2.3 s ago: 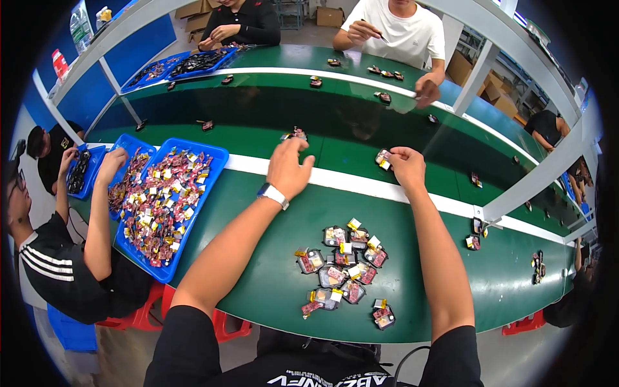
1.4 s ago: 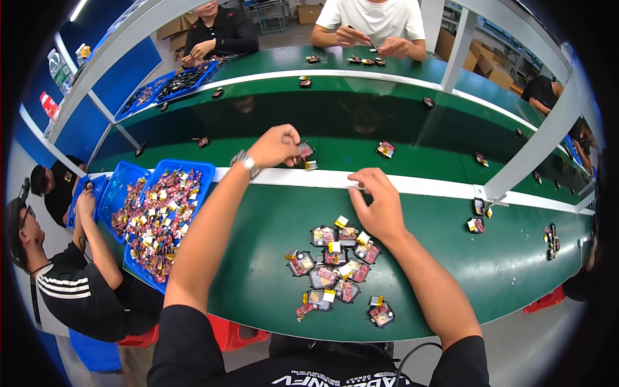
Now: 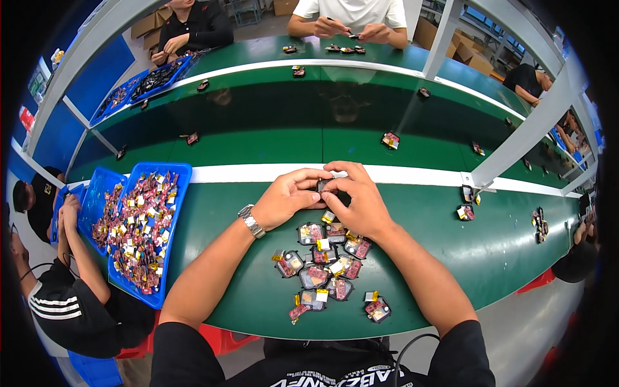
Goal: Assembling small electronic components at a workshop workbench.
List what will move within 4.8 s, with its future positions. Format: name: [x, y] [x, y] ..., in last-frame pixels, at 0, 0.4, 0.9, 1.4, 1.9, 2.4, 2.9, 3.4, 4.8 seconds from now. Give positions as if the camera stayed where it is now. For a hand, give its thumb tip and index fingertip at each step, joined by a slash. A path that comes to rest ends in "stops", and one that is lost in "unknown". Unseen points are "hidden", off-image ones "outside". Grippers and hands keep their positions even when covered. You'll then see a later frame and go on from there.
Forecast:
small black module with red circuit board and battery: [324, 187] [325, 186] [325, 187] [323, 183] [325, 187] [325, 185] [326, 184] [326, 184] [327, 172]
left hand: [318, 194]/[329, 175] [318, 191]/[326, 175] [314, 187]/[325, 176] [312, 184]/[323, 175] [308, 187]/[318, 177] [313, 184]/[322, 171] [316, 184]/[322, 175] [316, 186]/[320, 174] [306, 174]/[304, 163]
right hand: [330, 196]/[329, 192] [328, 196]/[327, 191] [325, 197]/[321, 189] [323, 197]/[318, 187] [323, 197]/[319, 189] [328, 189]/[329, 181] [327, 188]/[327, 180] [328, 192]/[329, 184] [331, 166]/[333, 156]

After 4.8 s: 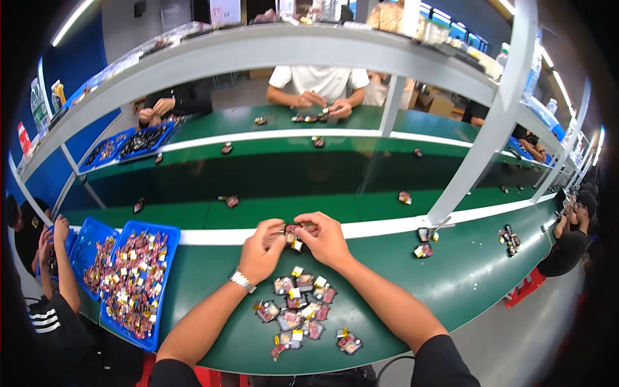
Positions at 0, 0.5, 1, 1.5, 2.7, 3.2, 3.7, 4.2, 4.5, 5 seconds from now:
small black module with red circuit board and battery: [292, 233] [317, 204] [349, 201] stops
small black module with red circuit board and battery: [231, 201] [238, 203] [256, 214] [270, 243] [282, 242] [287, 242] stops
left hand: [276, 236]/[275, 226] [244, 205]/[222, 205] [258, 222]/[256, 207] [283, 244]/[286, 226] [286, 246]/[291, 231] [285, 246]/[292, 234] [282, 246]/[289, 234] stops
right hand: [297, 228]/[298, 219] [314, 214]/[317, 203] [304, 240]/[300, 227] [301, 248]/[288, 235] [297, 252]/[294, 246] [295, 254]/[295, 252] [291, 252]/[290, 247] stops

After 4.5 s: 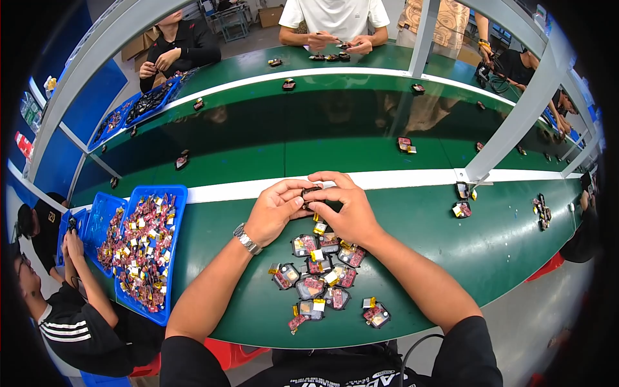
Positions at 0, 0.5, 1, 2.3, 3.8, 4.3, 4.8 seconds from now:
small black module with red circuit board and battery: [310, 195] [311, 193] [307, 193] [312, 203] [347, 149] stops
small black module with red circuit board and battery: [182, 160] [182, 160] [182, 160] [182, 160] [289, 210] [293, 203] [308, 199]
left hand: [302, 198]/[310, 184] [300, 196]/[307, 182] [304, 193]/[308, 180] [308, 191]/[311, 184] [307, 216]/[309, 186] [309, 202]/[315, 173] [311, 203]/[319, 180]
right hand: [315, 205]/[309, 197] [315, 205]/[309, 197] [316, 200]/[312, 190] [315, 197]/[316, 187] [328, 194]/[311, 183] [321, 204]/[315, 191] [322, 201]/[322, 197]

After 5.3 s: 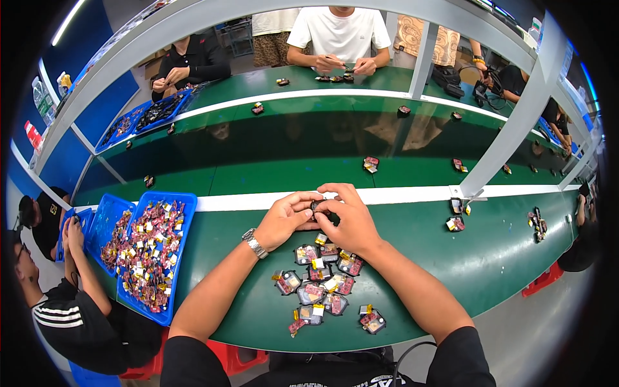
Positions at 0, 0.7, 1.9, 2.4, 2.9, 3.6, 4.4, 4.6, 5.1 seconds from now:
small black module with red circuit board and battery: [318, 208] [317, 208] [315, 205] [313, 204] [314, 205] [313, 208] [316, 196] [334, 167] [341, 167]
left hand: [312, 211]/[321, 198] [311, 209]/[318, 197] [306, 207]/[314, 196] [304, 205]/[311, 194] [308, 204]/[315, 194] [308, 206]/[314, 195] [304, 192]/[305, 177] [269, 184]/[260, 168] [200, 171]/[190, 170]
right hand: [322, 215]/[321, 212] [322, 215]/[319, 208] [318, 215]/[313, 209] [317, 215]/[311, 206] [320, 211]/[318, 206] [320, 211]/[318, 205] [308, 201]/[308, 187] [329, 173]/[329, 161] [336, 170]/[343, 149]

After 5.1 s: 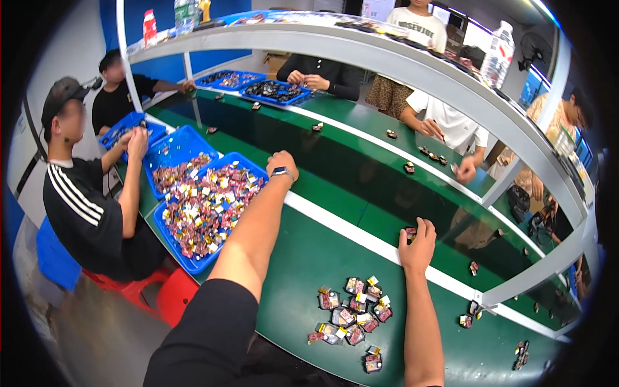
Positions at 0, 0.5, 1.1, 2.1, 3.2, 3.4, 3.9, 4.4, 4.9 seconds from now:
small black module with red circuit board and battery: [410, 234] [459, 245] stops
small black module with red circuit board and battery: hidden hidden [379, 249] [395, 242] [399, 247] stops
left hand: [296, 166]/[287, 160] [367, 214]/[370, 211] [377, 264]/[385, 258] [377, 251]/[388, 243] [375, 254]/[385, 247] [376, 260]/[387, 248] [378, 255]/[388, 247] [377, 251]/[387, 246] [375, 251]/[385, 246]
right hand: [407, 234]/[421, 221] [413, 249]/[417, 237] [387, 263]/[389, 254] [383, 259]/[388, 249] [379, 262]/[380, 257] [381, 261]/[382, 257] [381, 263]/[382, 259] [379, 261]/[382, 256] [380, 259]/[381, 254]

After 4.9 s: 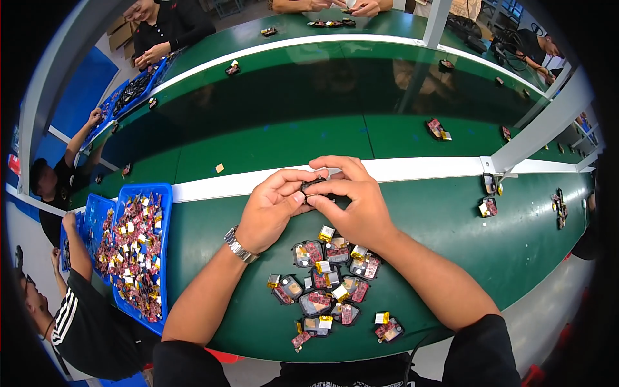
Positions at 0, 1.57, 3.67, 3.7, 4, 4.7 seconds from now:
small black module with red circuit board and battery: [312, 188] [313, 189] [350, 123] stops
small black module with red circuit board and battery: [127, 170] [127, 170] [328, 180] [328, 179] [332, 180] [324, 172]
left hand: [302, 192]/[313, 174] [299, 188]/[305, 170] [319, 201]/[319, 162] [320, 202]/[320, 163] [320, 205]/[320, 156] [305, 180]/[310, 155]
right hand: [317, 198]/[313, 191] [315, 191]/[313, 182] [332, 180]/[328, 159] [332, 180]/[329, 158] [328, 188]/[324, 157] [321, 187]/[318, 156]

